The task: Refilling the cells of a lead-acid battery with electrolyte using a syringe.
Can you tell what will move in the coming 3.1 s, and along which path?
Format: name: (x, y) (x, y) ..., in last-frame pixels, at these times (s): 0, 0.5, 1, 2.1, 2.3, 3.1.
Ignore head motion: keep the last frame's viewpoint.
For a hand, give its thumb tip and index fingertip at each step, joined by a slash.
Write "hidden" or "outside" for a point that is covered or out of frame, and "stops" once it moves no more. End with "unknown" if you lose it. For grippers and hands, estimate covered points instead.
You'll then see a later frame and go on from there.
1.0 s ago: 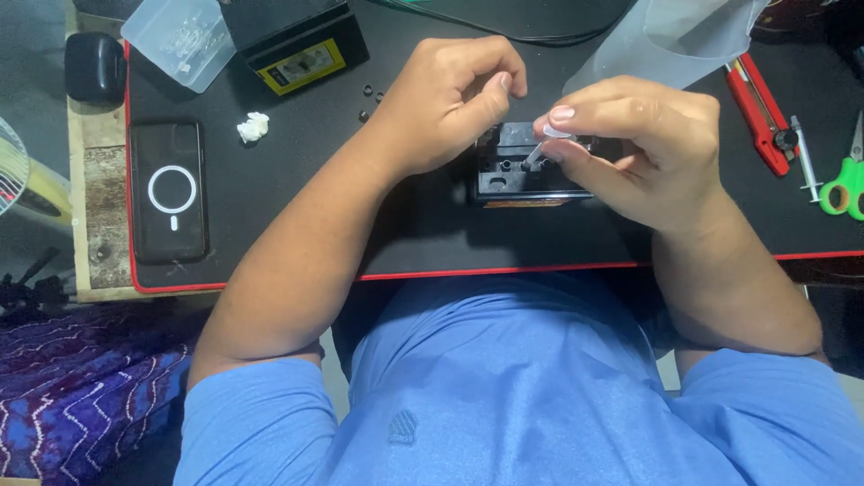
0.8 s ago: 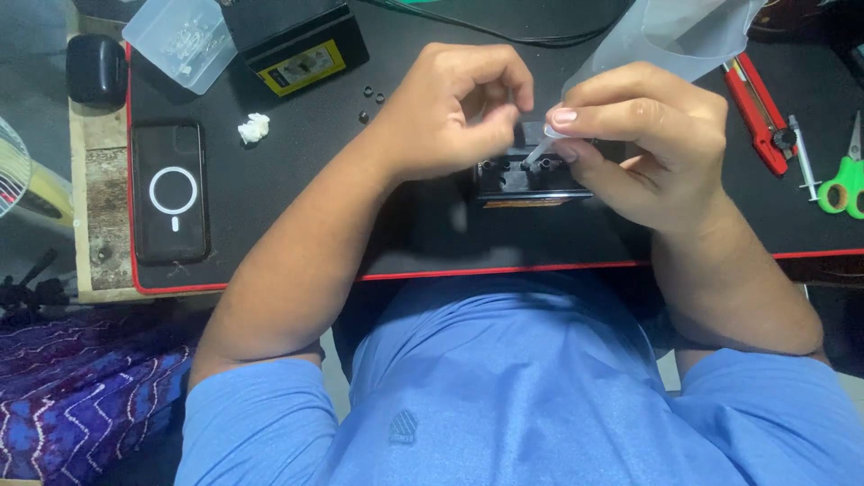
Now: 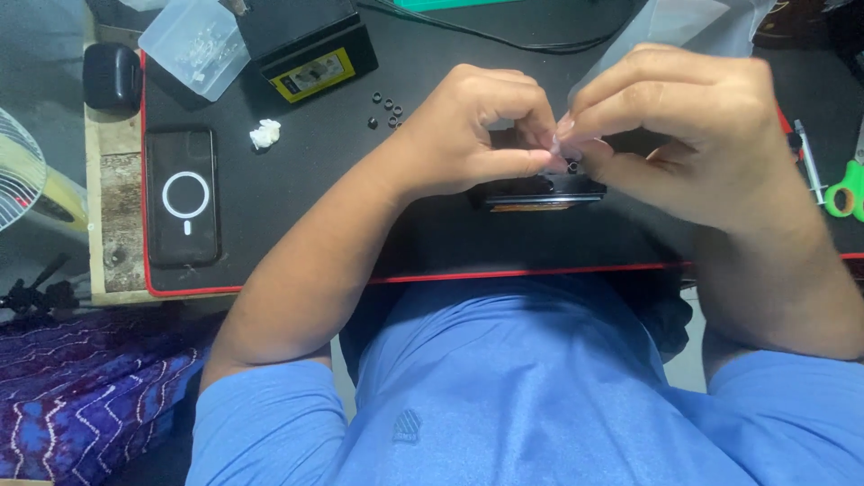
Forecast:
clear plastic syringe: (555, 150) (573, 134) (576, 136) (544, 145) (437, 176) hidden
left hand: (559, 163)/(548, 151) (567, 170)/(542, 156) (569, 171)/(546, 158) (539, 179)/(512, 164) (439, 201)/(413, 178) (376, 217)/(358, 201)
right hand: (559, 133)/(567, 140) (621, 120)/(625, 77) (646, 135)/(634, 67) (592, 135)/(559, 91) (460, 149)/(411, 145) (348, 161)/(334, 202)

